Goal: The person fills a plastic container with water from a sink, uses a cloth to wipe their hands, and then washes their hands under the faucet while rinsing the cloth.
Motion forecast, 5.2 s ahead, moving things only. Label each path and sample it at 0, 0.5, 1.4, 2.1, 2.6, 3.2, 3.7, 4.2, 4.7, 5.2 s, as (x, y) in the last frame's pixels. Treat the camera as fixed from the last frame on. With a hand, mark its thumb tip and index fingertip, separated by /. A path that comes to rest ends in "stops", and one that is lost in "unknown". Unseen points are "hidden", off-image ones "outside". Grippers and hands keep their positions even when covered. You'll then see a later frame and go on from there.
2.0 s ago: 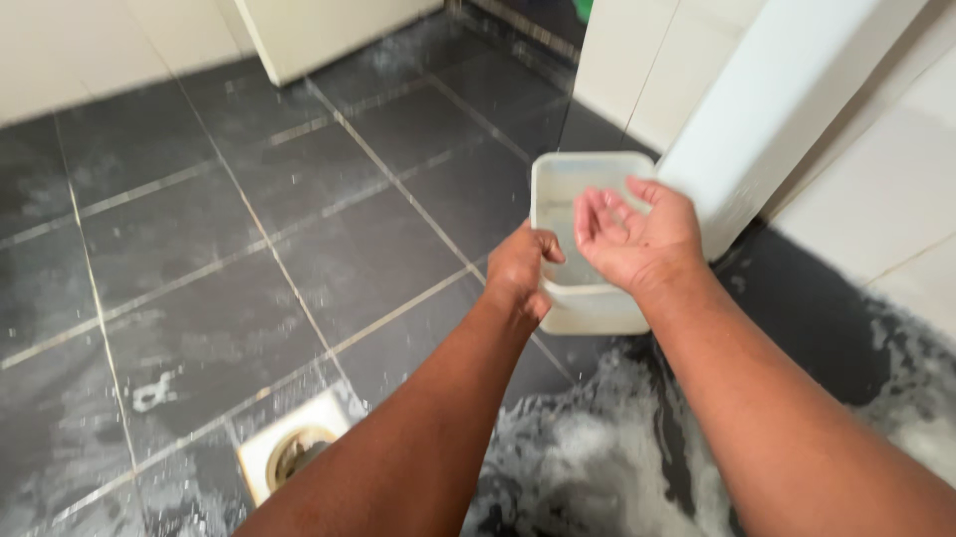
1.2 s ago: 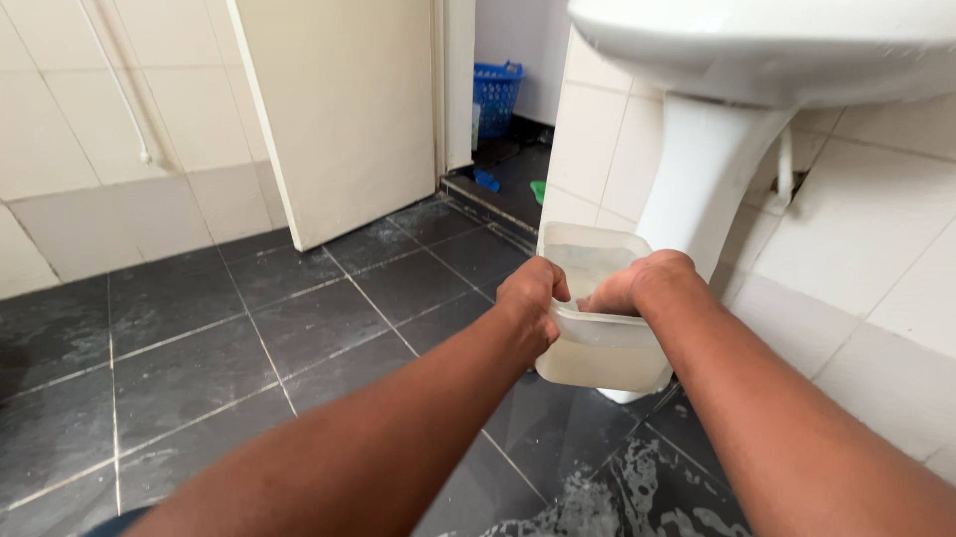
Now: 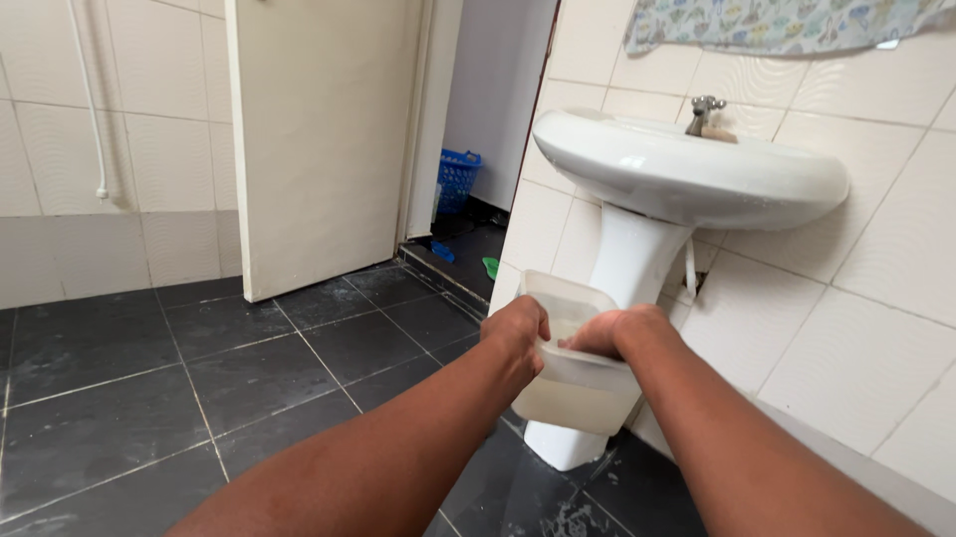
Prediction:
translucent white plastic container: (575, 357) (601, 345) (602, 310) (602, 322) (609, 325) (620, 331) (653, 345) (670, 356) (665, 363) (662, 354)
left hand: (543, 326)/(536, 322) (570, 314)/(560, 311) (573, 284)/(559, 288) (571, 294)/(564, 293) (573, 301)/(562, 297) (584, 308)/(574, 304) (618, 322)/(606, 319) (629, 333)/(618, 330) (628, 335)/(612, 333) (626, 328)/(616, 322)
right hand: (642, 312)/(598, 341) (657, 291)/(620, 307) (652, 259)/(615, 271) (674, 271)/(625, 305) (703, 169)/(665, 169) (714, 264)/(654, 265) (743, 287)/(692, 323) (751, 273)/(709, 288) (702, 301)/(666, 319) (678, 285)/(645, 299)

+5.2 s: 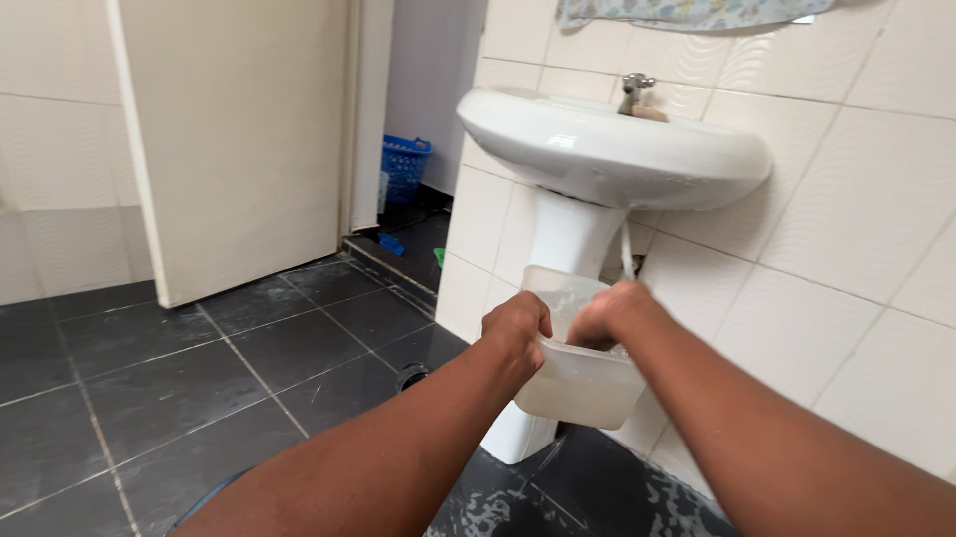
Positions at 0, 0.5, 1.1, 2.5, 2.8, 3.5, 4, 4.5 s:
translucent white plastic container: (580, 351) (556, 339) (591, 352) (657, 381) (675, 377) (669, 375) stops
left hand: (542, 325)/(537, 320) (515, 315)/(508, 315) (552, 322)/(541, 317) (618, 348)/(615, 340) (635, 351)/(626, 347) (636, 348)/(628, 345) (629, 347)/(622, 341) (624, 350)/(617, 346)
right hand: (598, 279)/(569, 295) (606, 228)/(574, 238) (682, 223)/(647, 214) (735, 328)/(681, 324) (766, 286)/(727, 294) (716, 328)/(675, 355) (735, 283)/(696, 295) (782, 250)/(743, 239)

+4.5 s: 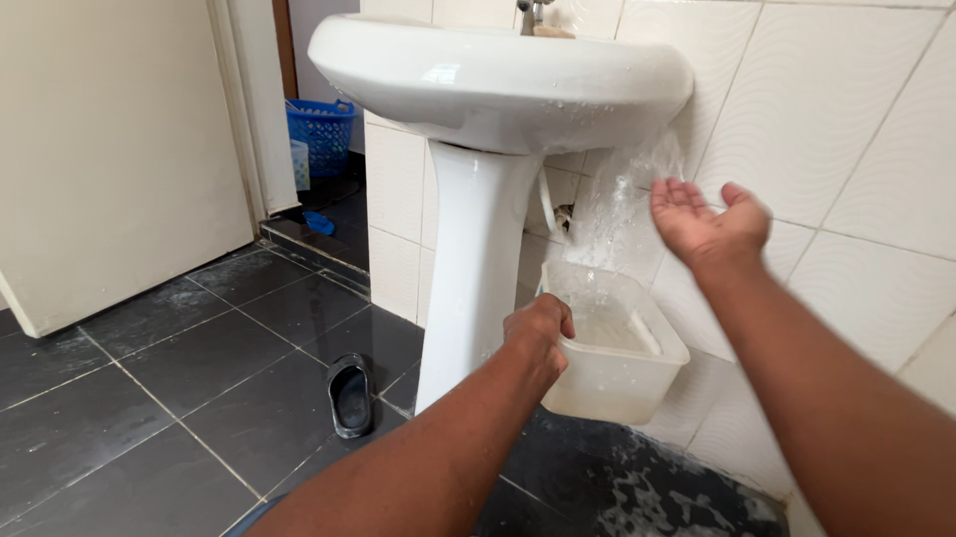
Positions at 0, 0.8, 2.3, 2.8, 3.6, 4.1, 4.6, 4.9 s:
translucent white plastic container: (611, 345) (593, 332) (613, 345) (626, 331) (612, 322) (606, 319) stops
left hand: (566, 327)/(560, 322) (547, 319)/(539, 313) (576, 336)/(558, 307) (596, 327)/(567, 290) (582, 312)/(571, 296) (572, 309)/(568, 306) stops
right hand: (725, 190)/(684, 182) (701, 182)/(663, 162) (651, 312)/(612, 326) (671, 313)/(636, 322) (643, 271)/(616, 284) (622, 222)/(602, 229) (634, 206)/(606, 204) (633, 278)/(605, 287)

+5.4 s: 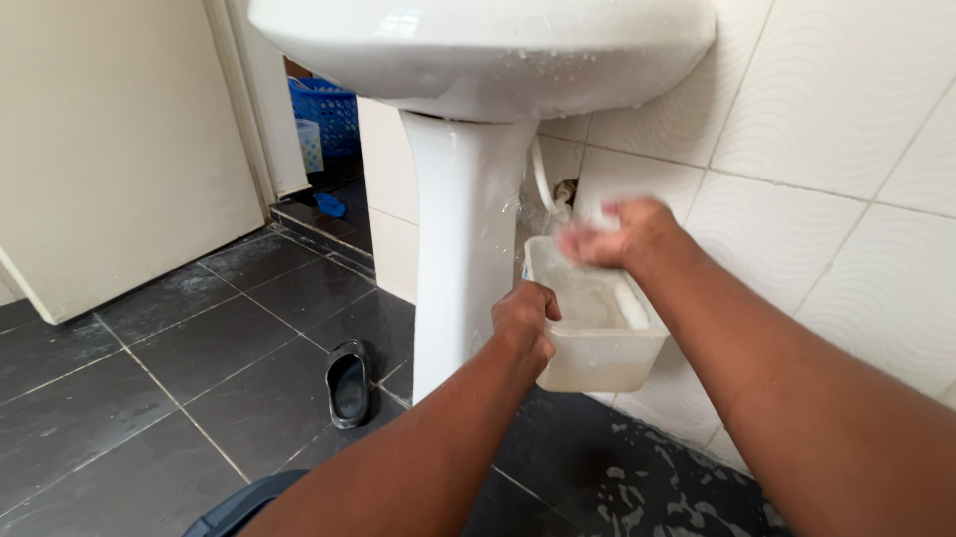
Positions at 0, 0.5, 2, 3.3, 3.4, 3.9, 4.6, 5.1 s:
translucent white plastic container: (593, 316) (573, 319) (469, 342) (450, 330) (450, 330) (466, 328) (473, 337) (457, 337)
left hand: (555, 305)/(554, 298) (530, 309)/(525, 306) (414, 324)/(409, 327) (401, 314)/(407, 301) (401, 315)/(406, 302) (407, 307)/(412, 304) (420, 318)/(413, 309) (419, 316)/(418, 307)
right hand: (605, 187)/(572, 199) (600, 204)/(565, 212) (540, 223)/(499, 232) (471, 272)/(454, 298) (471, 269)/(453, 291) (546, 172)/(519, 153) (569, 203)/(534, 190) (507, 263)/(471, 272)

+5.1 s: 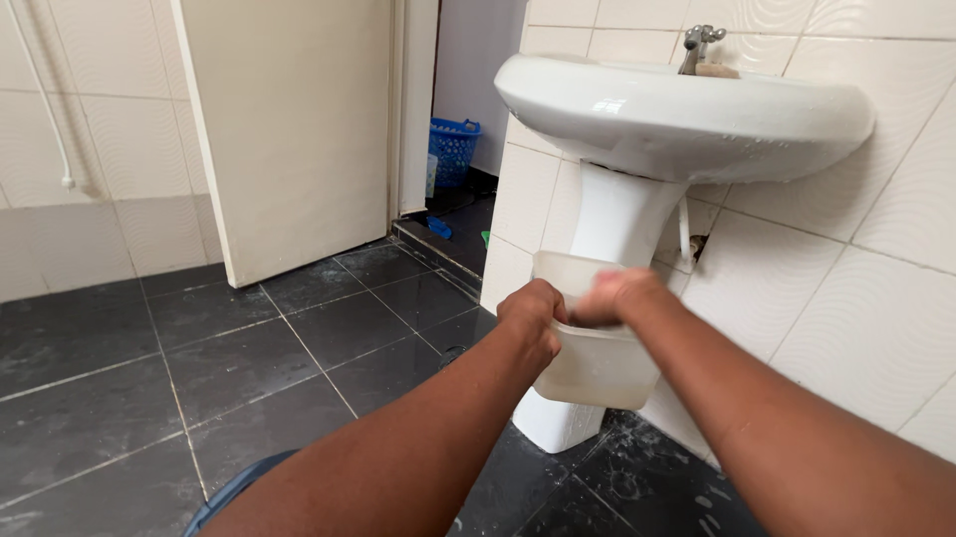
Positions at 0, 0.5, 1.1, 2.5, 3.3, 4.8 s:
translucent white plastic container: (593, 333) (593, 341) (594, 340) (550, 330) (464, 376) outside
left hand: (567, 311)/(560, 305) (559, 317)/(554, 311) (559, 320)/(554, 309) (506, 317)/(503, 311) (428, 367)/(428, 366) outside/(360, 2)
right hand: (628, 282)/(592, 286) (616, 300)/(587, 303) (606, 290)/(588, 315) (592, 274)/(594, 280) (489, 338)/(489, 323) outside

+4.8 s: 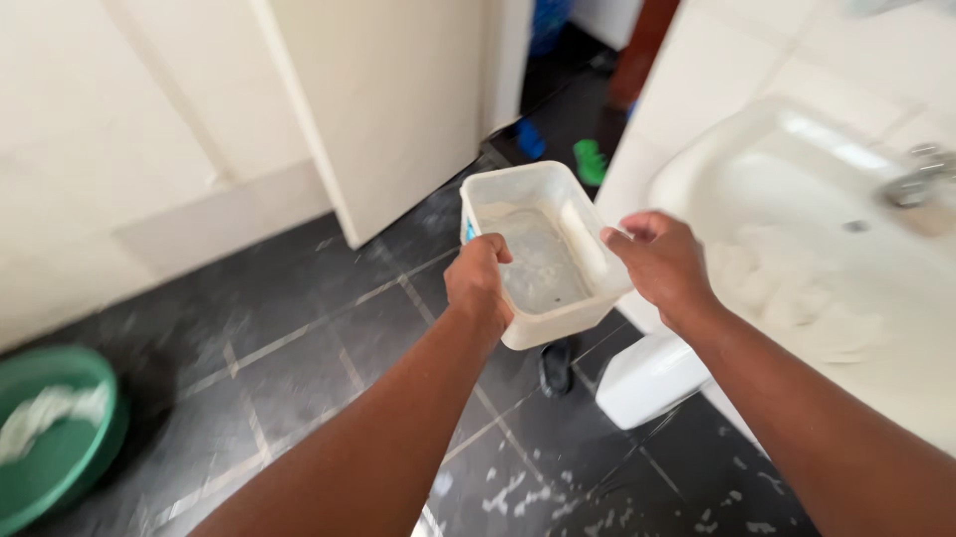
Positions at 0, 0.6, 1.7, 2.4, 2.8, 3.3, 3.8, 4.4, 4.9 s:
translucent white plastic container: (542, 254) (746, 118) (860, 63) (840, 77) (809, 100) (797, 117) (813, 117) (816, 177) (821, 179)
left hand: (503, 255)/(506, 250) (711, 112)/(697, 125) (773, 31)/(744, 99) (764, 54)/(743, 120) (744, 82)/(730, 136) (710, 136)/(711, 142) (739, 171)/(758, 178) (738, 221)/(750, 221) (702, 217)/(670, 226)
right hand: (606, 230)/(621, 222) (854, 81)/(797, 127) outside/(914, 69) outside/(902, 74) (916, 40)/(878, 110) (890, 53)/(882, 132) (911, 61)/(929, 141) (898, 125)/(905, 216) (919, 127)/(926, 225)

